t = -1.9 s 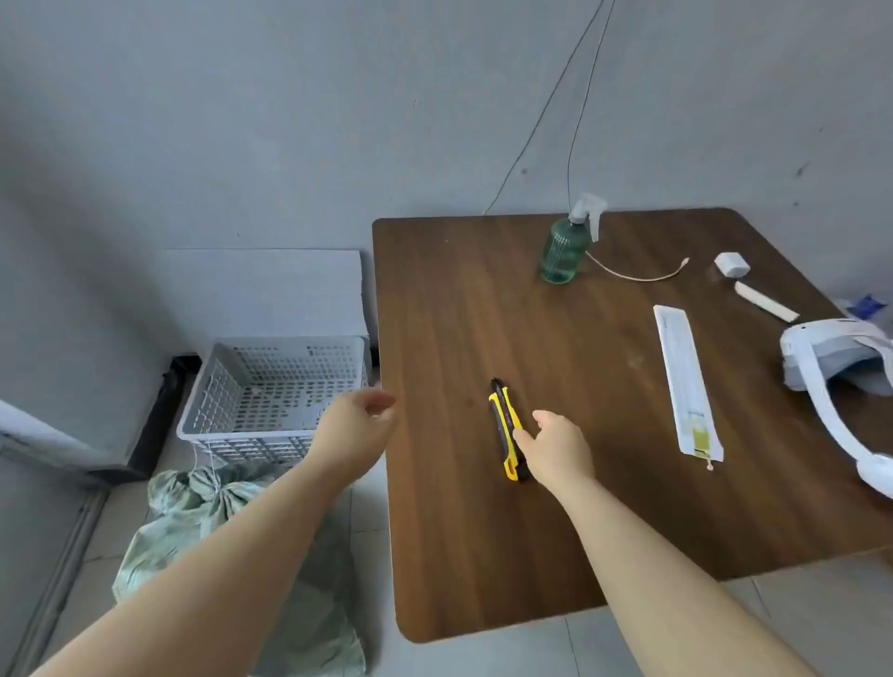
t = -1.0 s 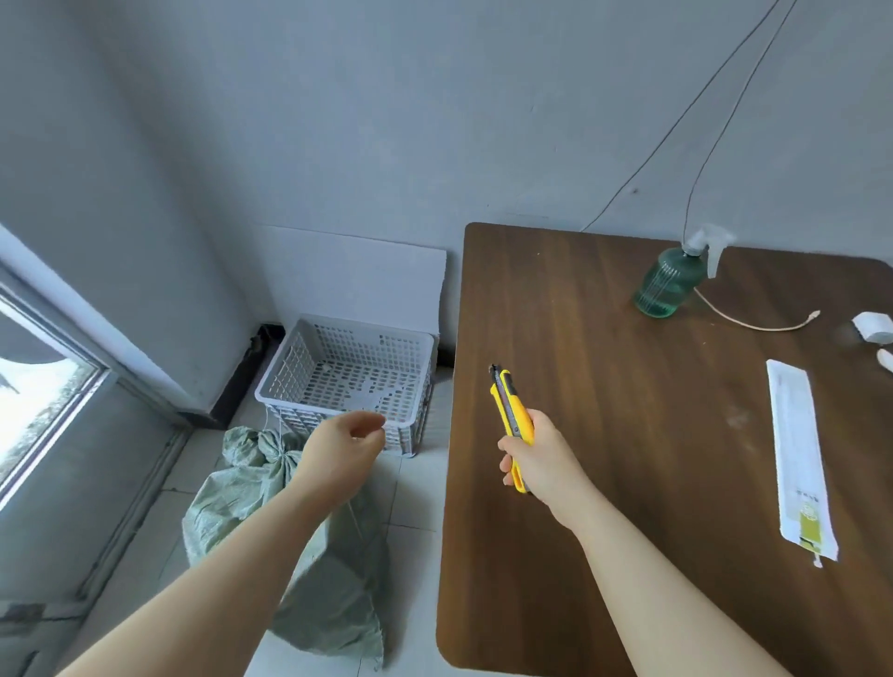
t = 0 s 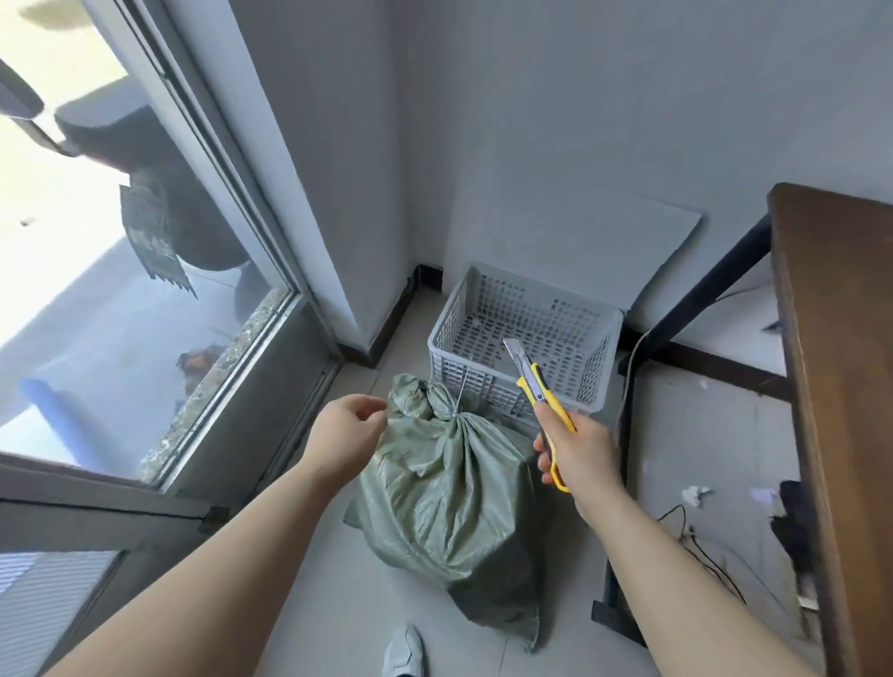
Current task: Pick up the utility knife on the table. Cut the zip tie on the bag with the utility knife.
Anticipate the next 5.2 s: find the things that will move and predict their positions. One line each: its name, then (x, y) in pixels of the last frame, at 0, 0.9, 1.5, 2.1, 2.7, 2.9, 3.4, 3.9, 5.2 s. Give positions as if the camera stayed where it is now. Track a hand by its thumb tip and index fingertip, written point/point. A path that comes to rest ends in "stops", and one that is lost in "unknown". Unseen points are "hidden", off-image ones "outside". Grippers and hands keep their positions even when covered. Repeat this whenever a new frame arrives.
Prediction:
yellow and black utility knife: (546, 415) (501, 413) (494, 418) (523, 440) (514, 441) (513, 442) (505, 443) (501, 440) (505, 430)
green woven sack: (453, 503) (456, 482) (458, 494) (467, 502) (469, 503) (468, 504) (469, 504) (469, 502) (471, 495)
white zip tie: (458, 405) (458, 405) (466, 425) (464, 427) (467, 428) (467, 427) (467, 421) (465, 418) (473, 411)
left hand: (380, 413)/(390, 403) (459, 434)/(443, 424) (468, 424)/(457, 435) (467, 436)/(458, 430) (467, 436)/(460, 429) (468, 435)/(461, 426) (471, 437)/(466, 433) (467, 432)/(472, 438) (474, 416)/(472, 435)
right hand: (535, 407)/(534, 431) (492, 419)/(496, 420) (482, 423)/(485, 422) (516, 443)/(518, 431) (512, 444)/(510, 423) (511, 443)/(511, 421) (505, 447)/(518, 442) (498, 446)/(513, 439) (498, 438)/(525, 444)

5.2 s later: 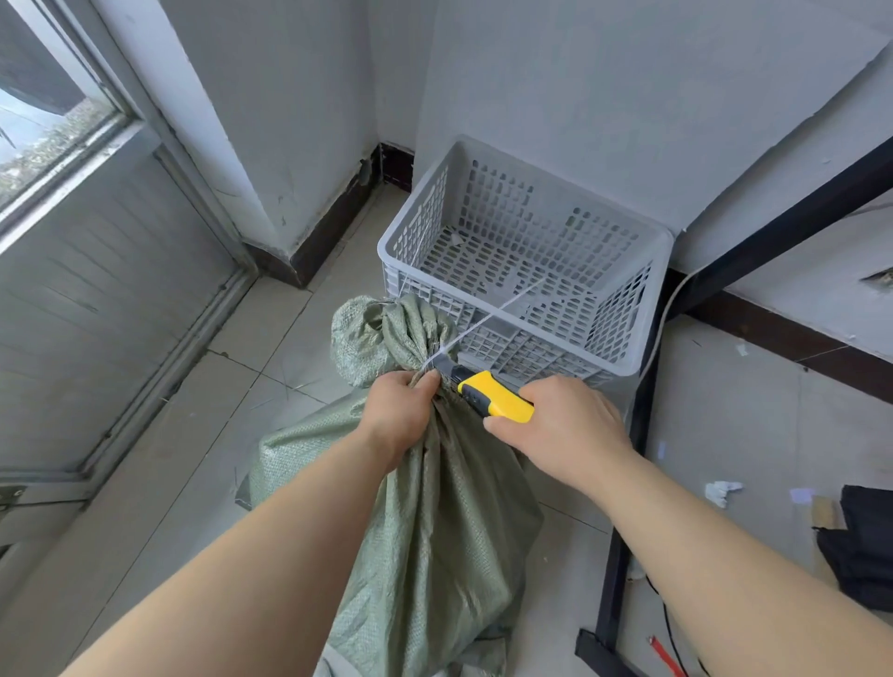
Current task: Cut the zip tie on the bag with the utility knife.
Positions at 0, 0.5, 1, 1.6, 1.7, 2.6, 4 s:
white zip tie: (438, 356) (447, 358) (438, 371) (447, 363) (450, 357) (438, 364) (460, 373)
left hand: (439, 366)/(433, 399) (433, 371)/(436, 390) (424, 389)/(426, 408) (433, 376)/(431, 397) (453, 371)/(434, 381) (439, 389)/(430, 399) (449, 387)/(442, 394)
right hand: (483, 412)/(537, 428) (494, 408)/(545, 431) (498, 427)/(537, 436) (496, 415)/(544, 435) stops

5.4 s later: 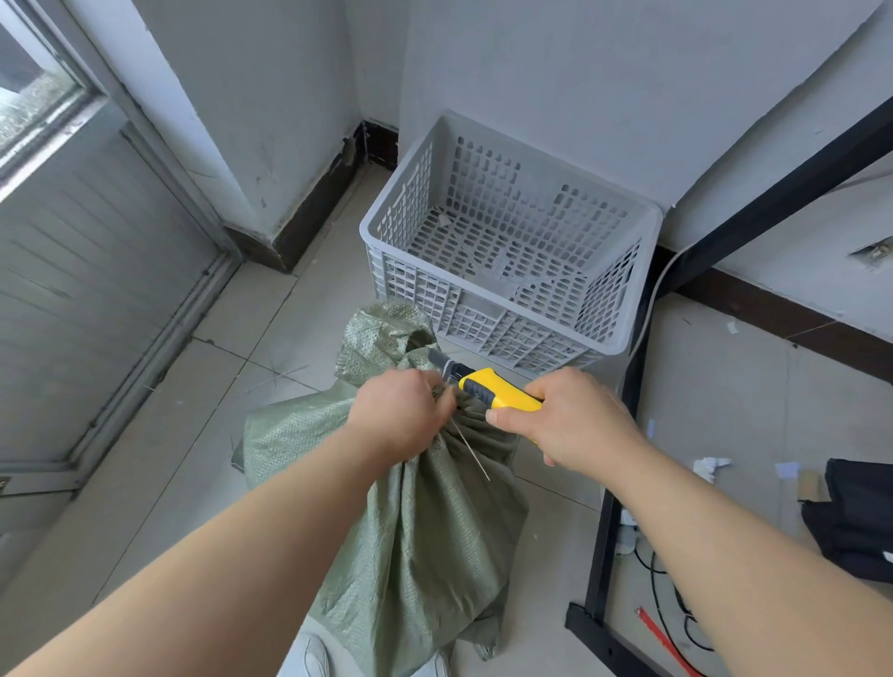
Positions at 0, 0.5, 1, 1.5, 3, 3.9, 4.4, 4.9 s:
yellow and black utility knife: (502, 392) (592, 381) (519, 321) (516, 282) (529, 276) (539, 329) (519, 336) (526, 326)
green woven sack: (413, 503) (387, 504) (411, 468) (399, 449) (398, 487) (411, 492) (416, 496) (422, 492)
white zip tie: (455, 419) (390, 438) hidden hidden hidden hidden hidden hidden
white zip tie: hidden (394, 361) (394, 361) (394, 361) (463, 296) (442, 303) (442, 312) (444, 294)
left hand: (455, 378)/(434, 396) (390, 399)/(374, 418) (408, 326)/(380, 351) (415, 304)/(395, 355) (451, 323)/(441, 272) (430, 329)/(416, 292) (436, 332)/(433, 328) (442, 323)/(433, 328)
right hand: (484, 409)/(536, 428) (573, 395)/(626, 421) (498, 316)/(515, 354) (447, 289)/(493, 298) (467, 305)/(495, 294) (519, 325)/(539, 330) (501, 334)/(528, 315) (508, 333)/(536, 310)

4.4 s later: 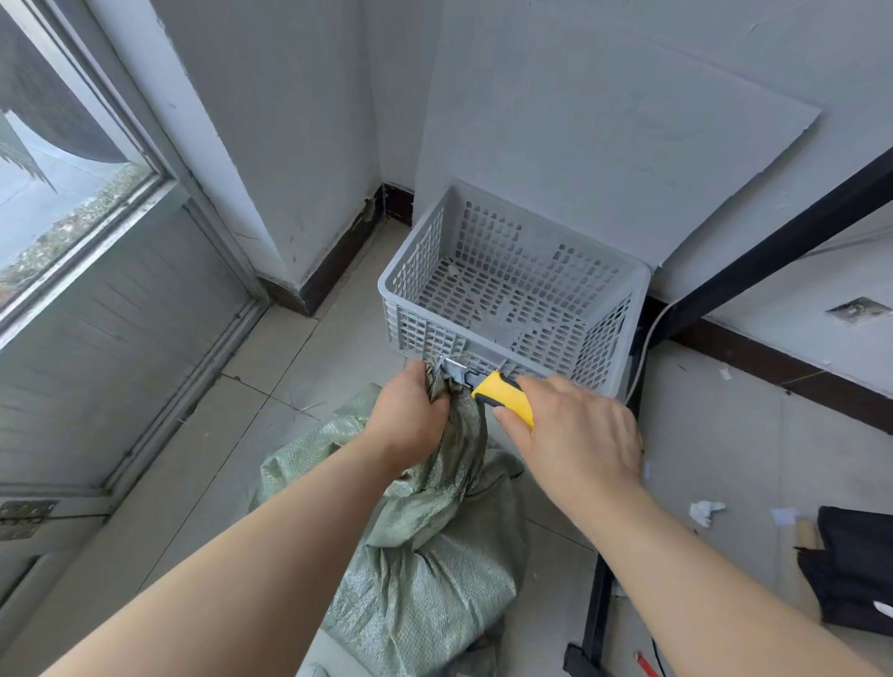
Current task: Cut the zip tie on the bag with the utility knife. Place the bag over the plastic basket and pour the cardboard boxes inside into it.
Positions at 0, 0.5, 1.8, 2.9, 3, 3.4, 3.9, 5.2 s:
yellow and black utility knife: (508, 396) (514, 387) (486, 387) (508, 391) (494, 389) (493, 372) (551, 351) (558, 412)
green woven sack: (421, 528) (426, 525) (420, 533) (397, 516) (391, 514) (384, 496) (390, 448) (431, 451)
white zip tie: (448, 364) (450, 349) (435, 348) hidden hidden hidden hidden hidden
left hand: (442, 387)/(439, 384) (446, 380)/(439, 383) (428, 380)/(427, 392) (411, 397)/(420, 319) (399, 381)/(406, 300) (379, 390)/(379, 390) (332, 313)/(339, 321) (427, 335)/(417, 309)
right hand: (493, 395)/(516, 378) (499, 393)/(523, 374) (468, 388)/(495, 368) (443, 391)/(482, 397) (431, 393)/(474, 396) (436, 367)/(468, 372) (505, 340)/(517, 344) (551, 396)/(542, 399)

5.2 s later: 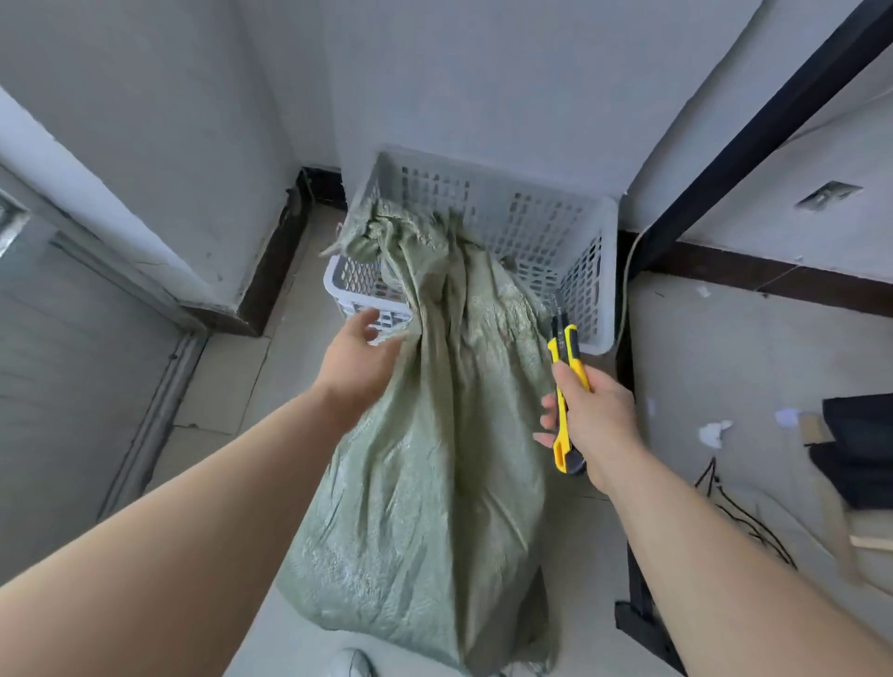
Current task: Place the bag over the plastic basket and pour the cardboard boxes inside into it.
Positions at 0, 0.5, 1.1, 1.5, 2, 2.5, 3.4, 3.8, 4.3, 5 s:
yellow and black utility knife: (568, 387) (553, 504) (547, 499) (560, 483) (568, 398) (548, 490) (560, 474) (634, 384) (689, 302) (782, 167)
green woven sack: (433, 468) (425, 486) (428, 478) (426, 475) (438, 443) (421, 455) (424, 468) (449, 464) (462, 409) (474, 375)
left hand: (394, 334)/(374, 304) (364, 534)/(310, 479) (369, 532)/(329, 492) (346, 498)/(346, 500) (350, 383)/(349, 389) (332, 448)/(302, 428) (306, 461)/(304, 478) (314, 373)/(312, 391) (400, 310)/(357, 338) (299, 193)/(256, 220)
right hand: (555, 369)/(546, 375) (494, 528)/(531, 520) (522, 520)/(530, 521) (532, 495)/(543, 504) (536, 406)/(547, 407) (495, 496)/(526, 499) (523, 485)/(532, 489) (582, 400)/(595, 405) (635, 326)/(648, 322) (676, 207)/(712, 196)

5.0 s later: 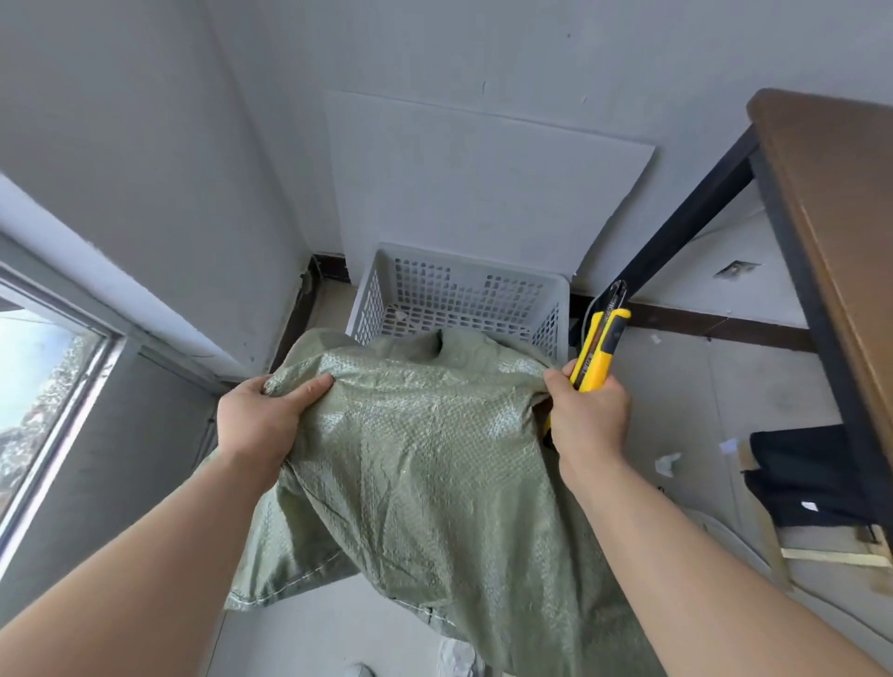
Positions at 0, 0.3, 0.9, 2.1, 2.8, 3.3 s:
yellow and black utility knife: (597, 357) (605, 338) (604, 335) (669, 191) (705, 147) (613, 192)
green woven sack: (440, 475) (446, 459) (473, 445) (479, 347) (453, 303) (460, 328)
left hand: (339, 374)/(310, 378) (361, 365)/(343, 367) (357, 354)/(366, 357) (332, 215)/(338, 217) (310, 172)/(313, 166) (344, 215)/(340, 207)
right hand: (550, 370)/(561, 374) (560, 357)/(574, 356) (569, 349)/(580, 348) (620, 211)/(634, 206) (635, 186)/(655, 165) (585, 218)/(589, 205)

